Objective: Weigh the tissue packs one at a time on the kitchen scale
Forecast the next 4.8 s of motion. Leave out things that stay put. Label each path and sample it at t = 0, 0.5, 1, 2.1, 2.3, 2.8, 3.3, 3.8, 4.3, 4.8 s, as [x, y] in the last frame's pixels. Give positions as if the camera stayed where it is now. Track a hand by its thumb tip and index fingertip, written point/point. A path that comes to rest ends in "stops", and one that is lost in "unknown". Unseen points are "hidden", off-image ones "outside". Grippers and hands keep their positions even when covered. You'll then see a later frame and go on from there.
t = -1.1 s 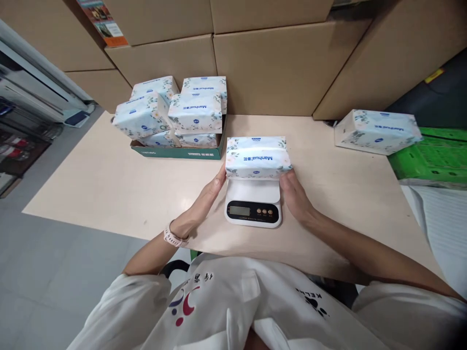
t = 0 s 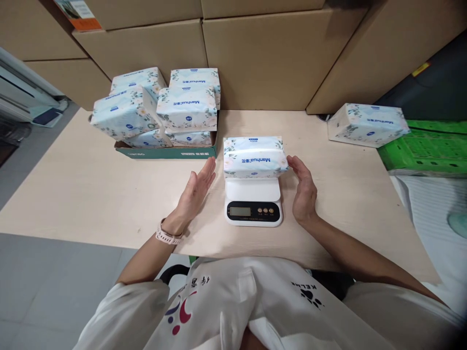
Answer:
floral tissue pack: [255, 157] [255, 157] [255, 157] [181, 59] [182, 55] stops
floral tissue pack: [369, 125] [369, 125] [369, 125] [369, 125] [369, 125] [369, 125] [311, 116] [255, 155] stops
left hand: [193, 168]/[216, 156] [196, 169]/[218, 158] [200, 173]/[220, 159] [150, 48]/[158, 48] [151, 37]/[136, 10] [322, 91]/[317, 94] [288, 112]/[298, 105] [221, 165]/[228, 152] [211, 161]/[218, 153] [198, 160]/[211, 161]
right hand: [307, 179]/[294, 158] [303, 178]/[291, 159] [300, 176]/[288, 157] [198, 60]/[202, 52] [265, 85]/[267, 68] unknown

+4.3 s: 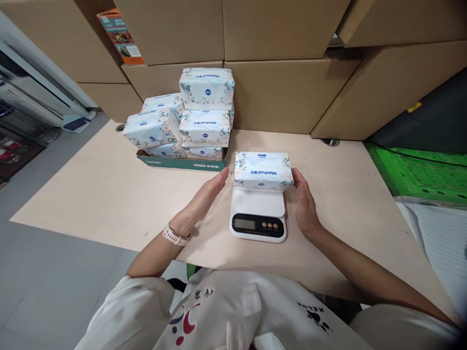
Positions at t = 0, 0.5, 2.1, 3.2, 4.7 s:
floral tissue pack: [205, 127] [205, 127] [205, 127] [264, 172] [265, 175]
left hand: [223, 173]/[228, 166] [211, 171]/[222, 173] [332, 139]/[325, 132] [234, 174]/[247, 162] [211, 169]/[222, 165]
right hand: [299, 186]/[294, 168] [316, 184]/[299, 175] [393, 153]/[399, 145] unknown

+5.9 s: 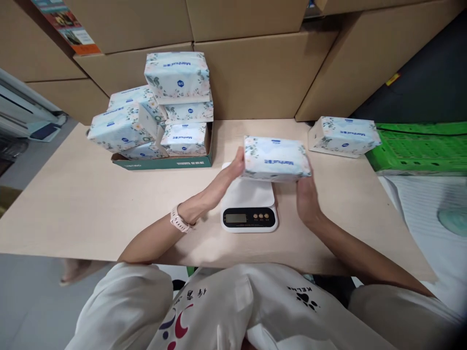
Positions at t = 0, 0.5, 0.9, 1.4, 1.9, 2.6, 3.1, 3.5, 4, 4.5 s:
floral tissue pack: [177, 76] [177, 76] [177, 76] [214, 118] [249, 160] [251, 169] stops
floral tissue pack: [276, 158] [354, 160] [350, 154] stops
left hand: [257, 156]/[261, 142] [350, 148]/[327, 142] [226, 90]/[220, 71] unknown
right hand: [302, 175]/[300, 153] [379, 165]/[384, 156] [327, 143]/[330, 122] unknown

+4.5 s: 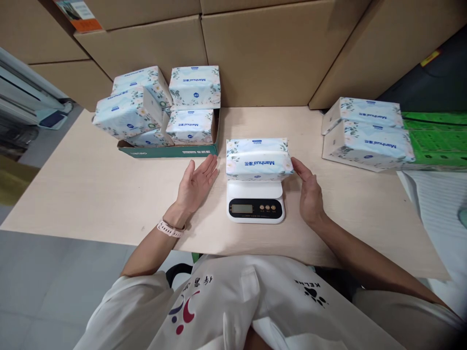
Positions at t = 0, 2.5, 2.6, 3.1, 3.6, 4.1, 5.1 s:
floral tissue pack: [195, 87] [228, 104] [247, 127] [257, 163] [257, 162] [257, 162] [308, 147]
left hand: [192, 157]/[217, 153] [194, 128]/[204, 107] [212, 156]/[218, 130] [218, 183]/[222, 159] [198, 166]/[212, 152] [197, 167]/[216, 153] [267, 171]/[269, 134]
right hand: [313, 176]/[292, 159] [275, 123]/[264, 100] [287, 141]/[277, 115] [298, 183]/[288, 157] [319, 181]/[302, 163] [318, 183]/[294, 167] [337, 174]/[337, 144]

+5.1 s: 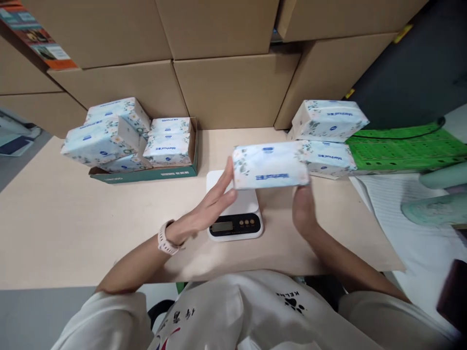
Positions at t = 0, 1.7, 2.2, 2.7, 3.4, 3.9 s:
floral tissue pack: [271, 165] [323, 150] stops
floral tissue pack: [168, 149] [166, 132] [233, 181] stops
left hand: [236, 190]/[238, 156] [133, 148]/[145, 143] [205, 201]/[204, 180] [167, 183]/[186, 176] [174, 186]/[191, 185] [172, 185]/[193, 183]
right hand: [298, 186]/[296, 160] [176, 131]/[174, 108] [255, 210]/[257, 176] [297, 185]/[290, 165] [287, 189]/[274, 173] [286, 190]/[271, 174]

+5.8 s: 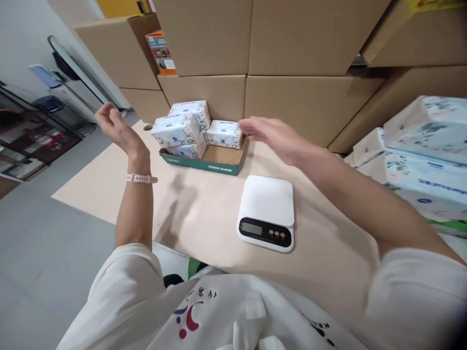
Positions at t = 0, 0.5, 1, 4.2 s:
floral tissue pack: [175, 130] [186, 129] [273, 179] [419, 147]
left hand: [120, 114]/[138, 109] [151, 124]/[179, 122] [243, 184]/[251, 166] [164, 124]/[173, 128]

